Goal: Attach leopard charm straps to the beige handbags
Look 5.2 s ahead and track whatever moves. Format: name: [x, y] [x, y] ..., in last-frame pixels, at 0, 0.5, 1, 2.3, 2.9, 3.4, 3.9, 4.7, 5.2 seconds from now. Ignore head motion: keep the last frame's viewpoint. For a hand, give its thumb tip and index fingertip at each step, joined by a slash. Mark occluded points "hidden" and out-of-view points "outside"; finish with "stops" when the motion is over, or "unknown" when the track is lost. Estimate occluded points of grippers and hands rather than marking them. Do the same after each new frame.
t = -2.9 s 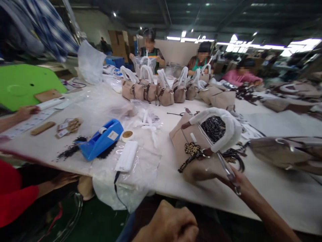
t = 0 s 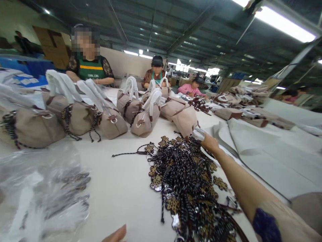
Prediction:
beige handbag with white-wrapped handles: [185, 121] [185, 124] [184, 127] outside outside outside hidden hidden hidden

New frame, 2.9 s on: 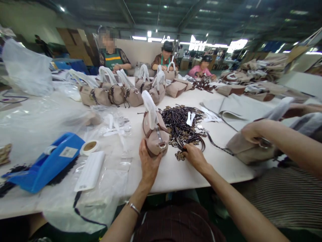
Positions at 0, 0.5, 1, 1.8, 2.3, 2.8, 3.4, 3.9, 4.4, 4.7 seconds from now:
leopard charm strap: [181, 154] [183, 153] [209, 154] [173, 183] [169, 180] [168, 181] [171, 177] [169, 176] [162, 178] [160, 173]
left hand: [161, 152]/[144, 140] [152, 159]/[140, 148] [167, 165]/[164, 148] [167, 173]/[169, 171] [164, 176]/[166, 176] [166, 170]/[167, 171] [163, 164]/[163, 169] [168, 164]/[167, 166] [161, 158]/[159, 161] [159, 155]/[157, 158]
right hand: [185, 153]/[184, 150] [186, 149]/[184, 149] [201, 140]/[200, 141] [178, 179]/[177, 170] [179, 169]/[178, 168] [176, 172]/[177, 170] [171, 174]/[169, 168] [172, 168]/[172, 170] [169, 158]/[164, 162] [164, 157]/[162, 158]

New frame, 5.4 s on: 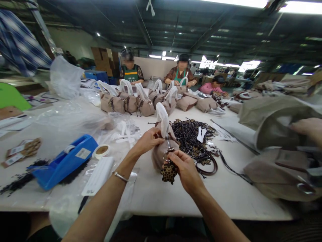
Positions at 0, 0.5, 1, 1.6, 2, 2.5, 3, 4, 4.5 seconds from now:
beige handbag with white-wrapped handles: [165, 147] [171, 141] [170, 145] [169, 145] [168, 148] [167, 147] [167, 148] [166, 149] [173, 148]
leopard charm strap: [169, 171] [197, 165] [194, 165] [194, 165] [192, 167] [194, 170] [199, 156] [180, 158] [179, 159]
left hand: [164, 140]/[165, 138] [189, 141]/[184, 144] [189, 142]/[184, 144] [186, 144]/[183, 146] [184, 148]/[182, 149] [186, 152]/[186, 150] [185, 147]/[185, 144] [182, 148]/[180, 147] [181, 144]/[182, 141]
right hand: [170, 153]/[170, 158] [191, 148]/[192, 153] [190, 146]/[191, 149] [189, 144]/[189, 147] [187, 148]/[187, 152] [185, 145]/[184, 147] [185, 148]/[187, 144] [178, 145]/[183, 149] [211, 158]/[209, 163]

